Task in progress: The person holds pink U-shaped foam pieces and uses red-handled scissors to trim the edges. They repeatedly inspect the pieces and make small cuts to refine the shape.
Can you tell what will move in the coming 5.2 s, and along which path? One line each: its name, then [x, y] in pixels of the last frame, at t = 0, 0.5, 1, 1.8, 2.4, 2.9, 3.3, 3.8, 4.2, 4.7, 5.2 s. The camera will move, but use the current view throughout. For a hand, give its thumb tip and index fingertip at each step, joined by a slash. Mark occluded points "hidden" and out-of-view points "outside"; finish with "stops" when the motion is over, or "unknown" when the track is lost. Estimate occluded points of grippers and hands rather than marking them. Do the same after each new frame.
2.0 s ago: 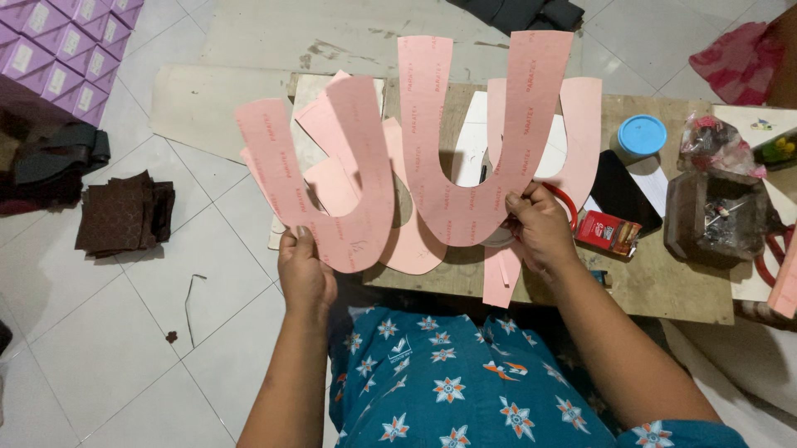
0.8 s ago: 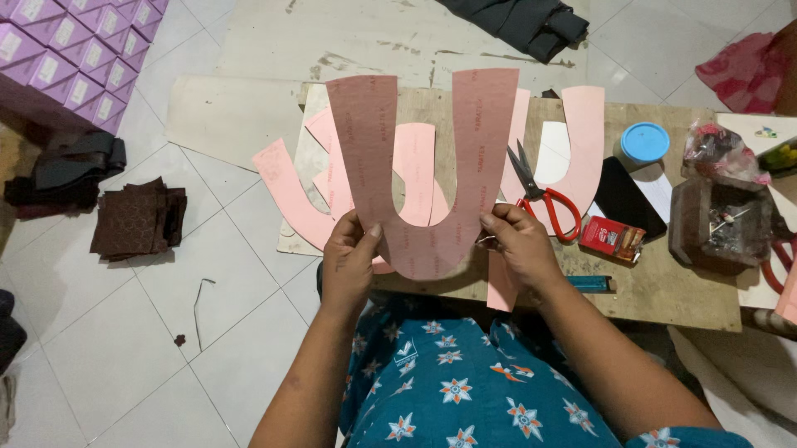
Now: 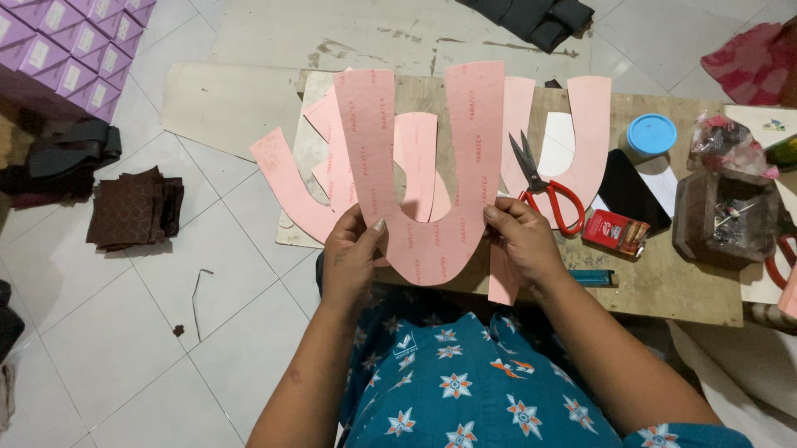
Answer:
pink U-shaped piece with red print: [430, 251] [427, 247] [428, 252] [417, 253] [354, 274] [410, 249] [438, 238] [428, 172] [422, 172] [419, 174] [406, 185]
left hand: [380, 221]/[384, 204] [379, 221]/[385, 204] [380, 221]/[383, 204] [363, 212]/[371, 200] [331, 210]/[424, 200] [345, 210]/[351, 204] [404, 237]/[408, 224] [401, 165]/[404, 162] [401, 163]/[405, 156] [394, 168]/[398, 158] [371, 174]/[382, 163]
right hand: [489, 208]/[482, 206] [489, 208]/[480, 207] [486, 212]/[477, 209] [504, 209]/[476, 217] [487, 223]/[480, 223] [493, 212]/[474, 212] [500, 200]/[491, 195] [492, 191]/[488, 188] [491, 201]/[490, 195] [486, 210]/[491, 202] [486, 212]/[492, 205]

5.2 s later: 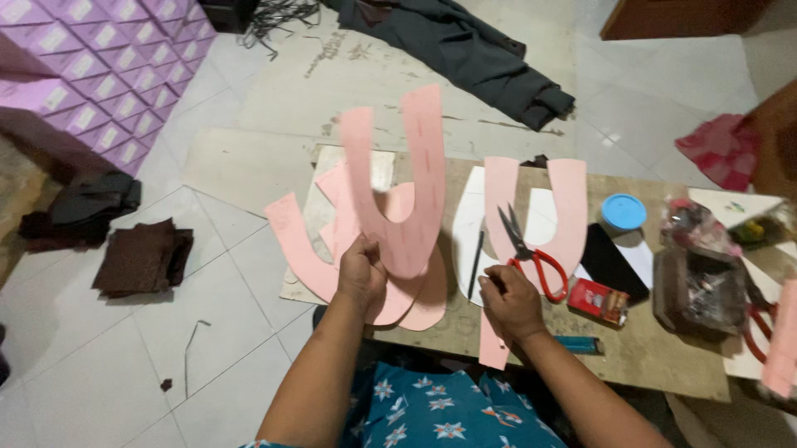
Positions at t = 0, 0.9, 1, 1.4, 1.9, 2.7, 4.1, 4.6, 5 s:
pink U-shaped piece with red print: [403, 246] [408, 234] [411, 234] [418, 242] [419, 245] [419, 244] [411, 239] [393, 231] [393, 233]
red-handled scissors: [527, 255] [527, 255] [527, 255] [527, 255] [527, 255] [527, 255] [527, 255] [520, 257] [490, 279]
right hand: [478, 275]/[484, 268] [479, 277]/[485, 269] [478, 278]/[485, 270] [478, 280]/[483, 273] [476, 282]/[481, 274] [478, 279]/[482, 274] [484, 267]/[486, 261] [520, 268]/[538, 250] [504, 277]/[508, 266]

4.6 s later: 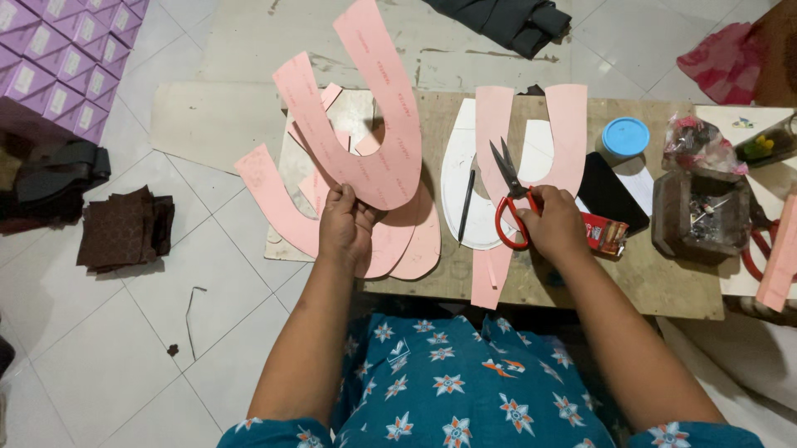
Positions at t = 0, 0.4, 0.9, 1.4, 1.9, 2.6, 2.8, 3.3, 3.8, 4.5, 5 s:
pink U-shaped piece with red print: [380, 179] [380, 181] [387, 184] [397, 193] [403, 218] [408, 218] [430, 220] [439, 206] [438, 215] [440, 228] [441, 234]
pale pink U-shaped template: [539, 187] [539, 187] [539, 187] [517, 207] [511, 206] [512, 200] [486, 185] [456, 221] [454, 218] [451, 231] [448, 234]
red-handled scissors: [516, 195] [483, 221] [459, 242] [472, 268] stops
left hand: [346, 175]/[354, 171] [347, 172]/[355, 168] [350, 172]/[357, 169] [360, 190]/[367, 182] [379, 228]/[369, 204] [382, 229]/[369, 198] [410, 236]/[391, 197] [406, 236]/[401, 207] [410, 237]/[410, 203] [404, 225]/[409, 204] [404, 227]/[409, 203]
right hand: [516, 208]/[534, 187] [499, 218]/[503, 207] [482, 230]/[489, 220] [523, 198]/[575, 155] [512, 193]/[575, 151] [564, 170]/[572, 157] [484, 216]/[490, 199] [496, 197]/[513, 174] [487, 215]/[490, 216] [498, 208]/[489, 205] [496, 211]/[490, 212]

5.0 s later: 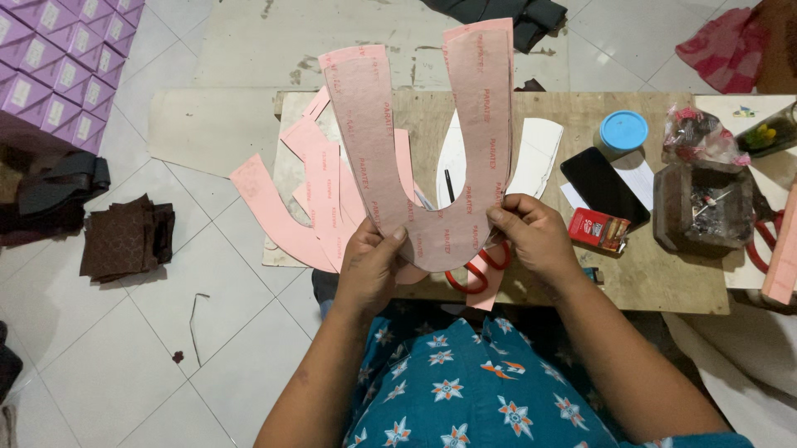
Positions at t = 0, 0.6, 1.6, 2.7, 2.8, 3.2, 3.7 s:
pink U-shaped piece with red print: [440, 235] [442, 239] [442, 254] [460, 224] [471, 216] [444, 230] [436, 231]
pale pink U-shaped template: [442, 239] [444, 243] [446, 260] [496, 201] [496, 201] [447, 238] [440, 238]
left hand: [402, 230]/[406, 206] [400, 228]/[408, 207] [388, 219]/[399, 206] [407, 217]/[376, 192] [428, 226]/[381, 188] [400, 216]/[407, 187] [382, 212]/[376, 175]
right hand: [494, 211]/[489, 211] [496, 213]/[491, 201] [499, 216]/[498, 201] [481, 220]/[483, 200] [485, 217]/[488, 199] [477, 230]/[490, 195] [496, 217]/[498, 209]

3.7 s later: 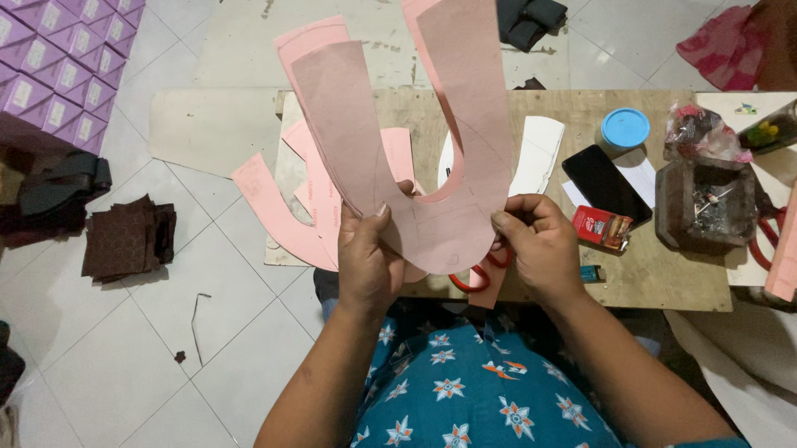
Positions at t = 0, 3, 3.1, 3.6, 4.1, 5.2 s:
pink U-shaped piece with red print: [438, 229] [440, 249] [439, 252] [445, 263] [444, 266] [430, 221]
pale pink U-shaped template: [442, 236] [440, 254] [440, 257] [446, 268] [445, 272] [432, 226]
right hand: [498, 216]/[500, 207] [506, 202]/[504, 189] [508, 204]/[505, 190] [512, 207]/[505, 200] [507, 215]/[503, 205] [466, 256]/[460, 236]

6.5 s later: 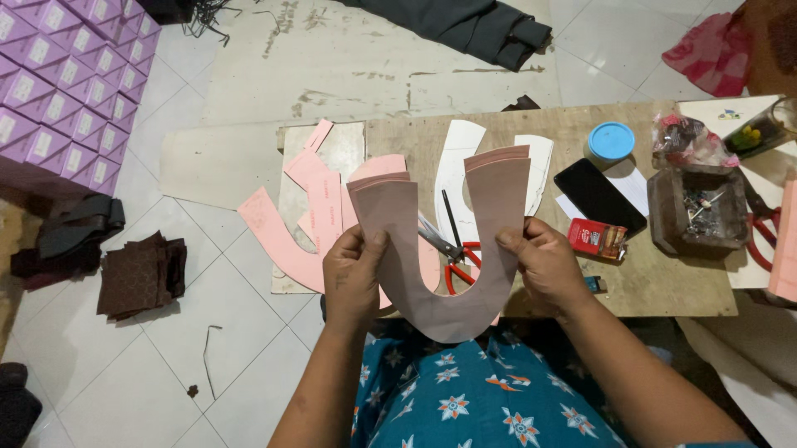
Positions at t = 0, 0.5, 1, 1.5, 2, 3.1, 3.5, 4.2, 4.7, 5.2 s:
pink U-shaped piece with red print: [450, 314] [450, 315] [456, 291] [454, 281] [448, 282] [427, 258] [438, 281] [447, 317] [448, 323] [447, 328]
pale pink U-shaped template: [450, 319] [450, 320] [456, 296] [454, 286] [448, 287] [428, 263] [439, 285] [447, 322] [448, 328] [447, 333]
left hand: [379, 233]/[386, 224] [379, 236]/[385, 226] [410, 248]/[418, 238] [424, 262]/[425, 233] [419, 258]/[420, 228] [393, 238]/[388, 213] [409, 255]/[413, 232] [380, 229]/[390, 223] [379, 231]/[390, 229] [378, 232]/[391, 233]
right hand: [505, 234]/[499, 227] [501, 235]/[495, 229] [520, 200]/[516, 197] [519, 205]/[510, 200] [495, 234]/[487, 231] [476, 254]/[462, 246] [497, 236]/[487, 227] [507, 233]/[500, 230] [504, 238]/[497, 237] [501, 240]/[495, 239]

